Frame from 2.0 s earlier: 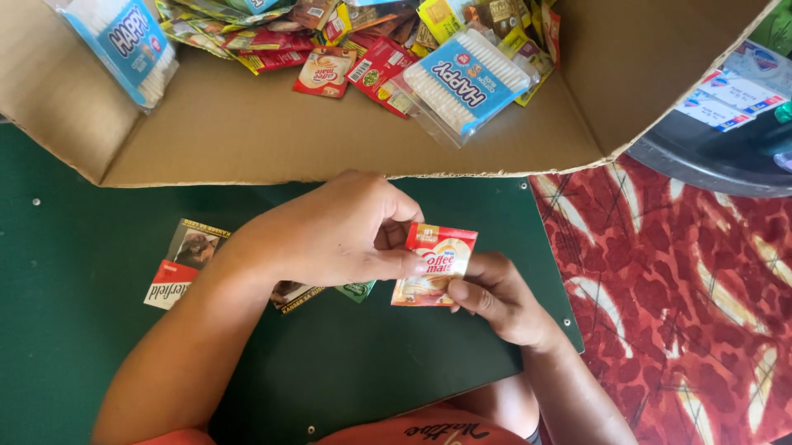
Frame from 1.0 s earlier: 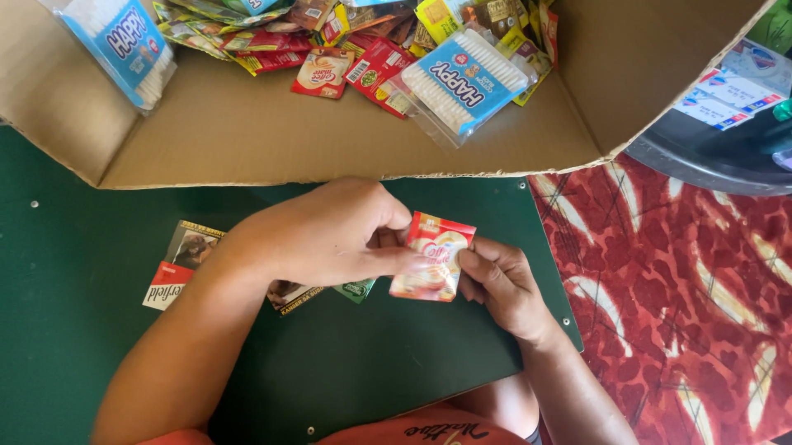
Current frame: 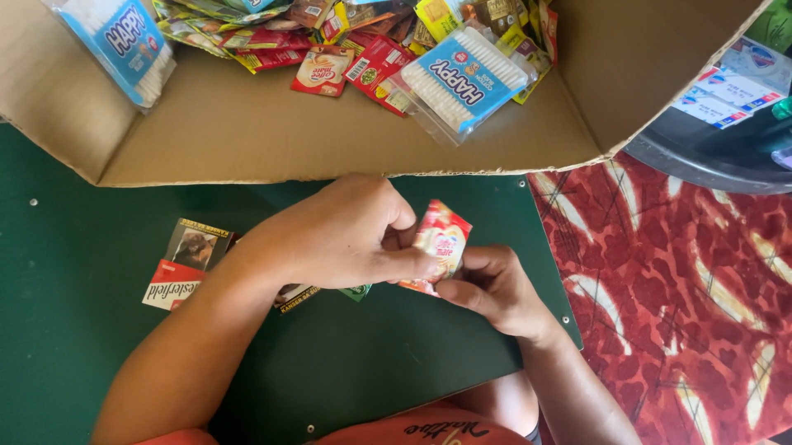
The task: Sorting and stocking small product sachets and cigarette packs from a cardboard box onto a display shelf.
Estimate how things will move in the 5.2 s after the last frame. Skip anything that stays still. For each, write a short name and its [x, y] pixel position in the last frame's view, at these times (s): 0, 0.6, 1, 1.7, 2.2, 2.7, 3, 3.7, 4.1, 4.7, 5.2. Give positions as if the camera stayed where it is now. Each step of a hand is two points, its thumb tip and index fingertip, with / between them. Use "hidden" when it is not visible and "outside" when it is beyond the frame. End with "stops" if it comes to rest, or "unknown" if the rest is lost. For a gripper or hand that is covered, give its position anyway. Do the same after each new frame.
red Coffee-mate sachet: [439, 246] [442, 249] [435, 255] [424, 275] [445, 243] [483, 202] [620, 210] outside outside outside outside
left hand: [433, 275]/[394, 265] [425, 281]/[404, 259] [422, 264]/[404, 251] [441, 257]/[426, 248] [439, 253]/[417, 202] [467, 237]/[459, 216] [602, 252]/[600, 226] outside outside outside outside
right hand: [449, 284]/[432, 270] [450, 276]/[434, 260] [445, 282]/[431, 264] [449, 275]/[433, 270] [460, 266]/[445, 254] [517, 239]/[528, 213] [630, 253]/[641, 235] outside outside outside outside

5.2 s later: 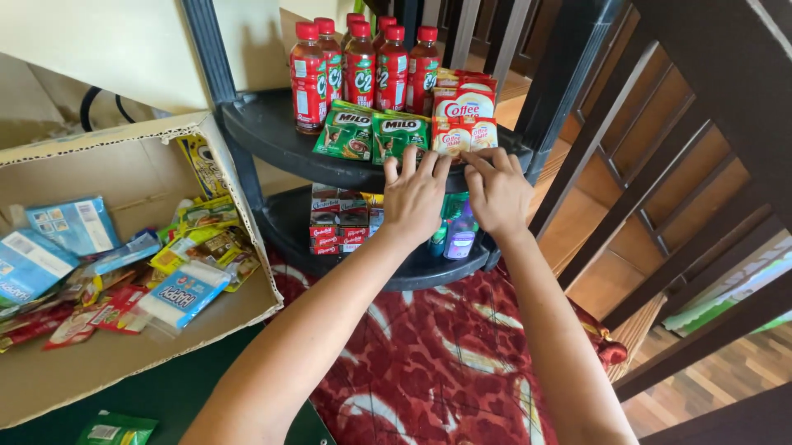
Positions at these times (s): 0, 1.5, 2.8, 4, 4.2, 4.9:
red Coffee-mate sachet: [74, 326] [74, 326] [74, 326] [80, 319] [89, 318] [14, 349]
left hand: [429, 195]/[444, 155] [426, 199]/[448, 155] outside/[3, 330] [50, 356]/[59, 344] [54, 359]/[66, 341] outside
right hand: [471, 168]/[463, 153] [472, 166]/[471, 152] [70, 324]/[78, 313] [100, 330]/[114, 304] [115, 324]/[114, 296] [16, 350]/outside

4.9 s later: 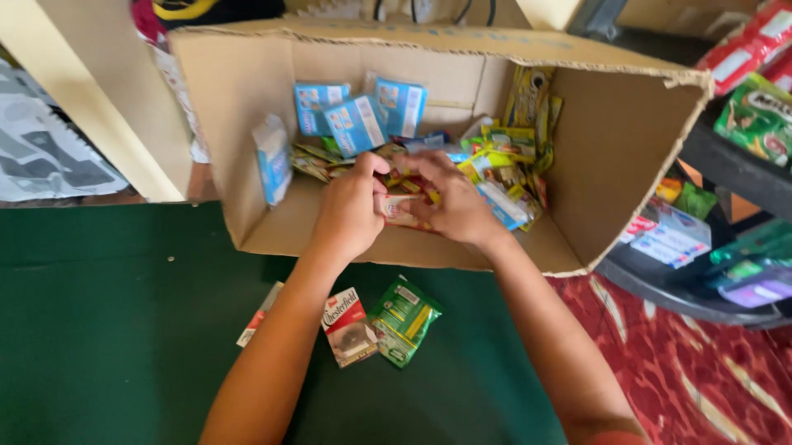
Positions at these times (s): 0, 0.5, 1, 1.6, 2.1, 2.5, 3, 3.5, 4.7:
red Coffee-mate sachet: [401, 209] [478, 312] [482, 337] [475, 336] [478, 333] [480, 328] [475, 331] [474, 322] [474, 322]
left hand: [380, 195]/[382, 170] [474, 301]/[465, 290] [484, 338]/[474, 332] [492, 315]/[481, 330] [475, 339]/[473, 327] [470, 341]/[466, 333] [462, 345]/[462, 334] [464, 336]/[459, 325] [483, 319]/[465, 309]
right hand: [403, 210]/[398, 153] [481, 317]/[471, 308] [501, 316]/[479, 328] [481, 342]/[464, 350] [491, 347]/[470, 344] [503, 337]/[481, 333] [495, 343]/[475, 333] [482, 342]/[469, 338] [481, 333]/[467, 328]

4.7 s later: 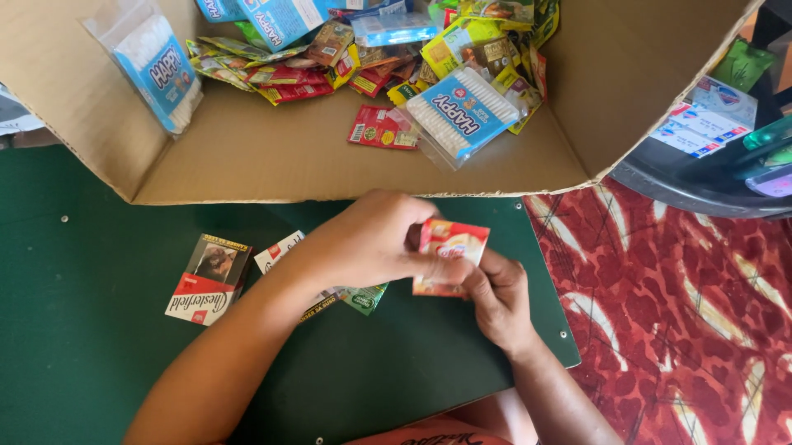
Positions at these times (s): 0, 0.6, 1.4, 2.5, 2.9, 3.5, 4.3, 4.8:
red Coffee-mate sachet: [450, 258] [469, 247] [703, 267] outside outside outside outside outside
left hand: [457, 264]/[434, 248] [451, 251]/[433, 252] [612, 270]/[609, 248] outside outside outside outside outside
right hand: [460, 269]/[444, 262] [487, 249]/[472, 239] [636, 273]/[647, 259] outside outside outside outside outside

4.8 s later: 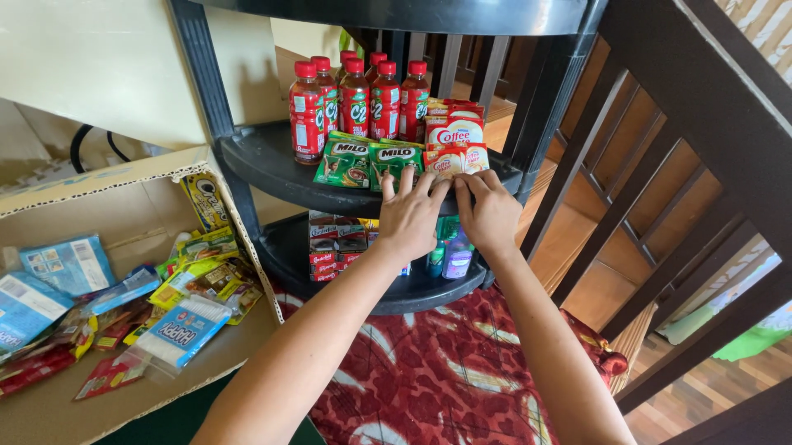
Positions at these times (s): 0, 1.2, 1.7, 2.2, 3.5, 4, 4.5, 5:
red Coffee-mate sachet: [444, 162] [442, 158] [446, 165] [446, 163] [335, 220] hidden hidden hidden
left hand: [424, 231]/[446, 180] [433, 241]/[446, 178] [441, 249]/[450, 185] [434, 242]/[448, 179] [20, 349]/[26, 328] outside outside [8, 389]/outside
right hand: [459, 181]/[461, 177] [470, 174]/[471, 164] [479, 178]/[471, 166] [470, 186]/[464, 179] [106, 350]/[104, 339] [62, 361]/[70, 355] [64, 355]/[51, 338] [81, 351]/[85, 341]

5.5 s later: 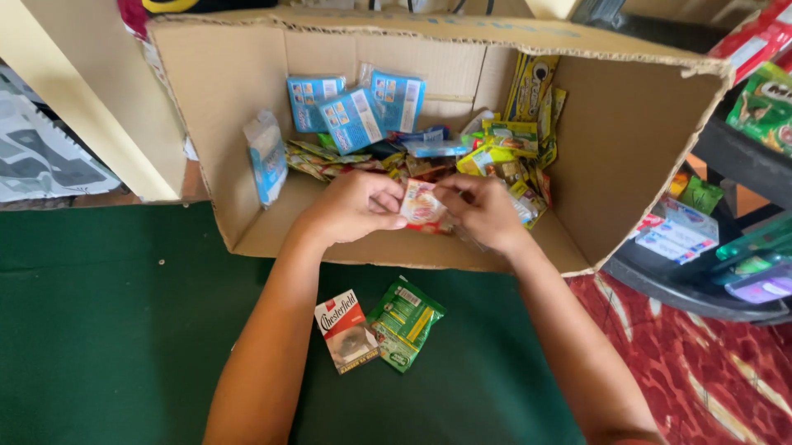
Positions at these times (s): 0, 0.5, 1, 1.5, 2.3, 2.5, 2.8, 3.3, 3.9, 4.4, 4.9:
red Coffee-mate sachet: [424, 205] [434, 237] [425, 249] [421, 261] [427, 253] [424, 261] [421, 271] [423, 287] [423, 280] [420, 282] [417, 285]
left hand: [402, 224]/[402, 199] [444, 221]/[439, 184] [418, 231]/[418, 226] [421, 248]/[408, 247] [433, 249]/[419, 243] [427, 257]/[422, 241] [456, 252]/[428, 249] [457, 256]/[434, 267] [403, 268]/[396, 268] [407, 273]/[393, 269] [409, 275]/[395, 266]
right hand: [437, 197]/[434, 197] [442, 263]/[436, 256] [424, 272]/[418, 276] [419, 282]/[414, 289] [422, 283]/[405, 275] [412, 285]/[408, 287] [407, 287]/[402, 288] [422, 286]/[419, 307] [417, 298]/[412, 300] [409, 300]/[406, 295] [411, 294]/[407, 306]

